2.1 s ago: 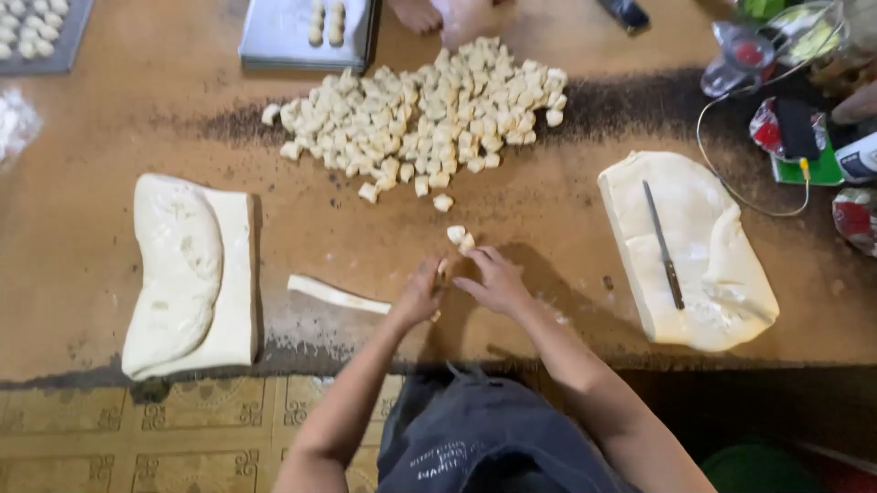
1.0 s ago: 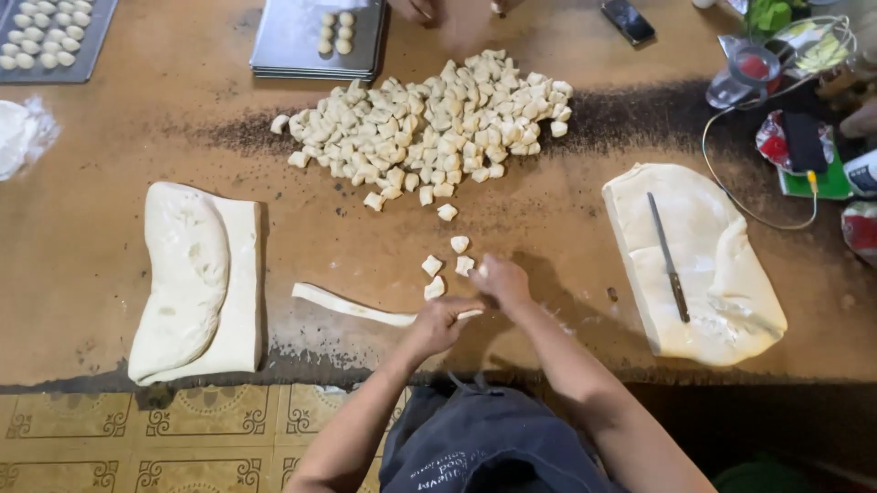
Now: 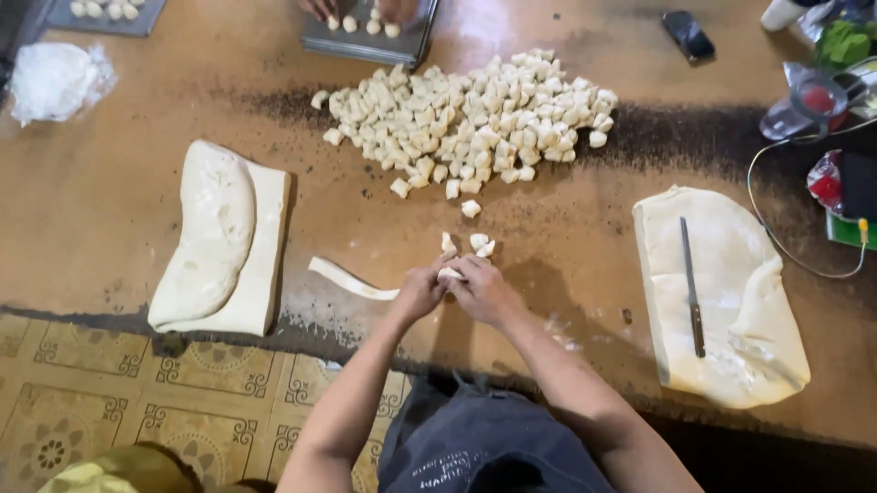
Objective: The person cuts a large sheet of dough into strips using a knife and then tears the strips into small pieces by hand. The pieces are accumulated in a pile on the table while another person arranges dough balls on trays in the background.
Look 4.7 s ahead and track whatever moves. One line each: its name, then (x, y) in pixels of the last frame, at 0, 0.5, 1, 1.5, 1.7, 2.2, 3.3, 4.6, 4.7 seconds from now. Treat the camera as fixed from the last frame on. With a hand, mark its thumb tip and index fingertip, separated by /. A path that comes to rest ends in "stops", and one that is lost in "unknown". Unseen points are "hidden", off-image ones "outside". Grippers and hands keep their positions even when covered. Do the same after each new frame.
long dough strip: (384, 293) (374, 290) (355, 286) (391, 276) (410, 295) (399, 287) (442, 306) (473, 317) (476, 306)
left hand: (451, 280)/(454, 254) (433, 295)/(448, 246) (416, 292)/(424, 278) (456, 283)/(466, 257) (474, 306)/(481, 305) (453, 281)/(459, 261) (471, 321)/(484, 320) (479, 311)/(476, 315) (487, 319)/(492, 315)
right hand: (444, 278)/(446, 272) (430, 294)/(443, 284) (430, 280)/(451, 246) (449, 281)/(457, 268) (473, 275)/(485, 271) (446, 278)/(446, 268) (476, 276)/(490, 277) (473, 272)/(495, 273) (476, 278)/(501, 268)

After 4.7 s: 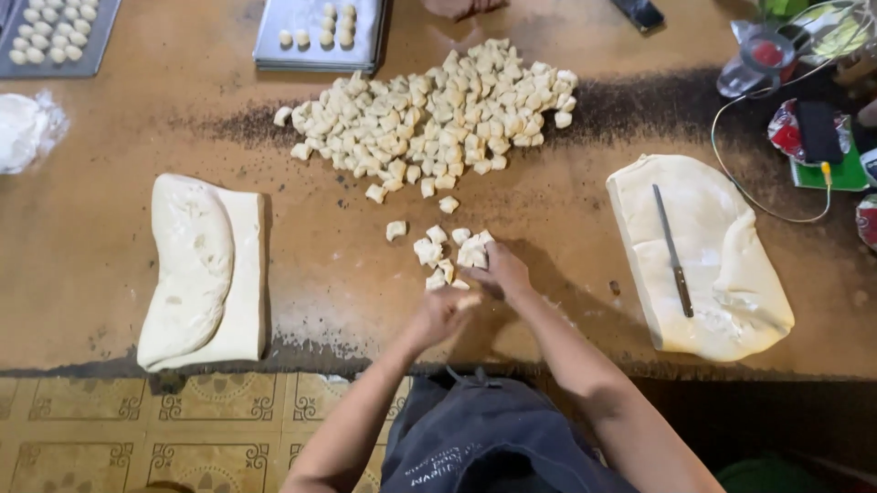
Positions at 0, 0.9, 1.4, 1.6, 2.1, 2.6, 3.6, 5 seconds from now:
long knife with dark handle: (673, 253) (673, 253) (673, 253) (673, 253) (673, 253) (673, 253) (671, 235) (705, 399)
long dough strip: (465, 301) (442, 270) (451, 279) (470, 279) (474, 283) hidden hidden hidden
left hand: (478, 313)/(482, 308) (438, 281)/(452, 232) (452, 288)/(454, 250) (469, 285)/(476, 255) (465, 299)/(481, 243) (436, 260)/(435, 239) (429, 276)/(417, 266) (453, 361)/(429, 334)
right hand: (462, 273)/(486, 260) (440, 279)/(435, 265) (465, 285)/(467, 254) (464, 281)/(464, 276) (462, 295)/(473, 283) (464, 285)/(485, 244) (655, 269)/(674, 261) (727, 459)/(710, 412)

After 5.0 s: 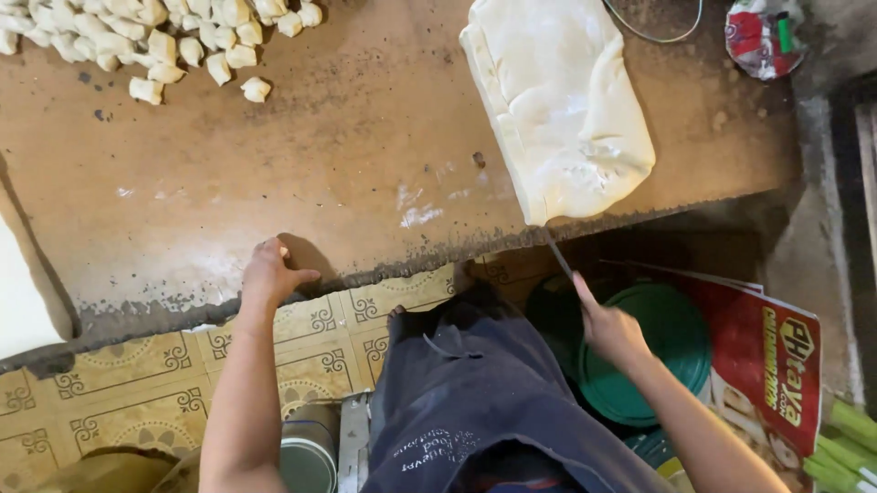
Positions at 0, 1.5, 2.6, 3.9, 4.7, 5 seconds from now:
long knife with dark handle: (565, 267) outside (508, 5) (628, 137) (626, 117) (626, 117)
large rounded dough sheet: (559, 107) (559, 107) (559, 107) (549, 99) (598, 97) (598, 97)
long dough strip: hidden hidden hidden (526, 106) (554, 103) (432, 220)
left hand: (320, 282)/(286, 258) (320, 272)/(286, 257) (322, 281)/(282, 260) (454, 153)/(436, 137) (565, 91)/(586, 53) (265, 196)/(240, 201)
right hand: (587, 315)/(574, 275) (517, 54)/outside (523, 48)/outside (620, 134)/(631, 137) (551, 171)/(586, 134) (561, 139)/(561, 147)

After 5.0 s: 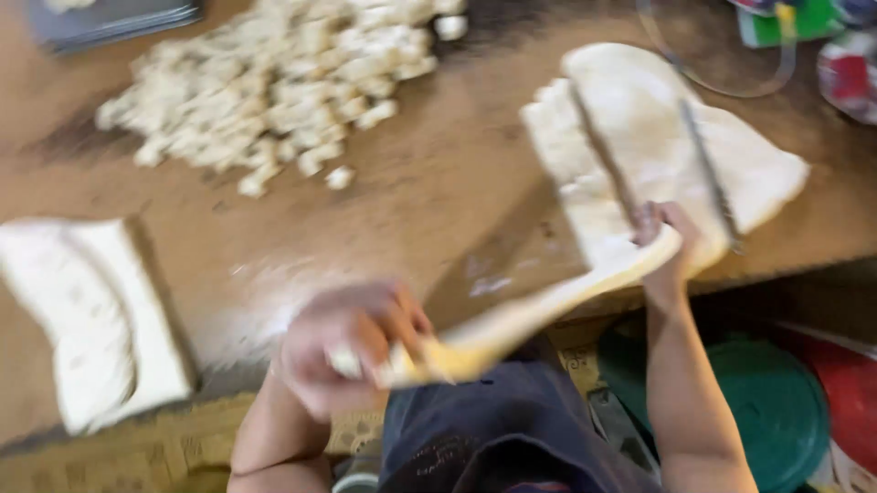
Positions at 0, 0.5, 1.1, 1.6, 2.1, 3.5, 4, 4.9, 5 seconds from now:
long dough strip: (514, 318) (313, 304) (289, 314) (271, 334) (277, 309) (268, 285) (246, 297) (255, 293) (265, 297)
left hand: (386, 358)/(367, 363) (283, 314)/(307, 310) (399, 307)/(371, 261) (353, 298)/(339, 266) (381, 322)/(391, 316) (336, 280)/(329, 232) (326, 288)/(334, 273) (325, 275)/(322, 247) (344, 280)/(349, 279)
right hand: (639, 211)/(639, 219) (338, 309)/(333, 274) (382, 285)/(397, 274) (336, 291)/(327, 283) (379, 261)/(398, 250) (340, 268)/(340, 230) (347, 255)/(354, 220) (306, 278)/(301, 267) (318, 273)/(329, 253)

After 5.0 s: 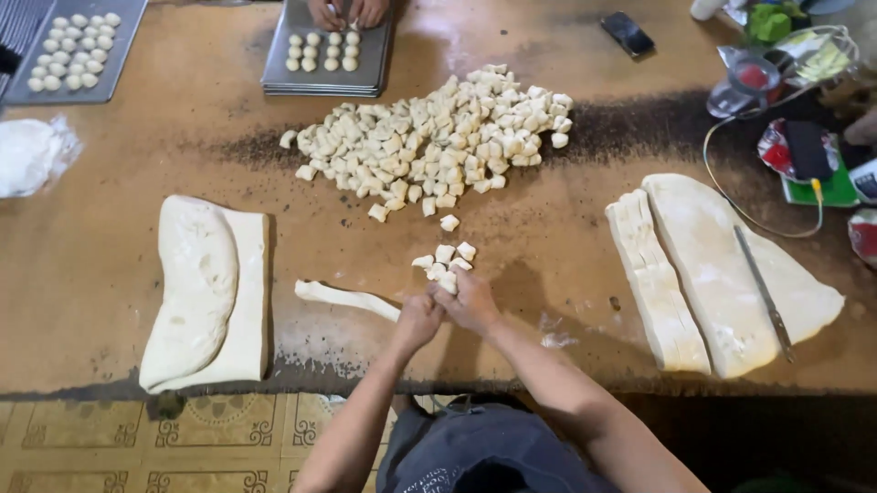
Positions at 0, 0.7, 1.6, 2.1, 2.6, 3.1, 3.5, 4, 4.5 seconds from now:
long dough strip: (370, 303) (353, 302) (343, 304) (342, 303) (374, 296) (409, 323) (425, 318) (424, 273) (401, 289)
left hand: (439, 306)/(442, 307) (426, 313)/(424, 320) (396, 312)/(404, 266) (410, 320)/(408, 319) (408, 313)/(411, 296) (404, 306)/(416, 265) (430, 323)/(439, 324) (425, 295)/(428, 288) (402, 295)/(408, 261)
right hand: (430, 289)/(442, 276) (421, 283)/(437, 276) (393, 310)/(401, 274) (413, 298)/(430, 268) (396, 296)/(399, 285) (405, 301)/(416, 273) (427, 282)/(447, 282) (413, 278)/(421, 267) (391, 295)/(387, 289)

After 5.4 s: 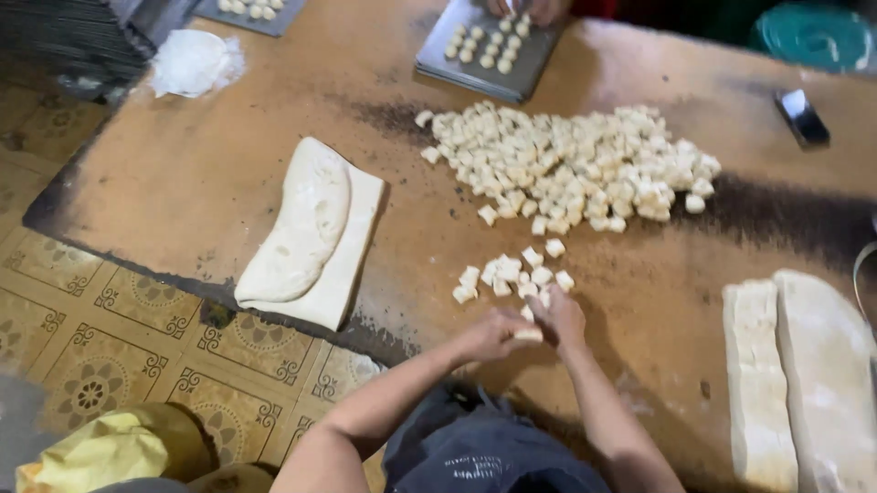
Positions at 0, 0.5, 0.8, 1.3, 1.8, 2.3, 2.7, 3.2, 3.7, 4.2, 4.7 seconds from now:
long dough strip: (528, 333) (543, 316) (536, 309) (526, 301) hidden hidden hidden hidden hidden hidden hidden
long dough strip: hidden (739, 381) (739, 381) (739, 381) (739, 381) (739, 381) (746, 374) (747, 454) (593, 354) (604, 342) (623, 352)
bunch of small dough pieces: (513, 277) (513, 277) (513, 277) (513, 277) (513, 277) (639, 198) hidden hidden hidden hidden hidden
left hand: (536, 344)/(539, 342) (540, 331)/(533, 332) (520, 325)/(543, 284) (522, 303)/(534, 305) (458, 306)/(458, 277) (607, 207)/(573, 197) (639, 392)/(645, 361) (726, 454)/(748, 436) (565, 409)/(603, 355) (589, 327)/(608, 296) (626, 368)/(628, 358)
right hand: (527, 297)/(546, 299) (541, 305)/(551, 306) (527, 325)/(536, 290) (513, 295)/(526, 289) (525, 347)/(569, 318) (627, 224)/(671, 196) (710, 311)/(719, 303) (798, 436)/(854, 485) (699, 364)/(740, 369) (601, 315)/(605, 308) (665, 380)/(674, 350)

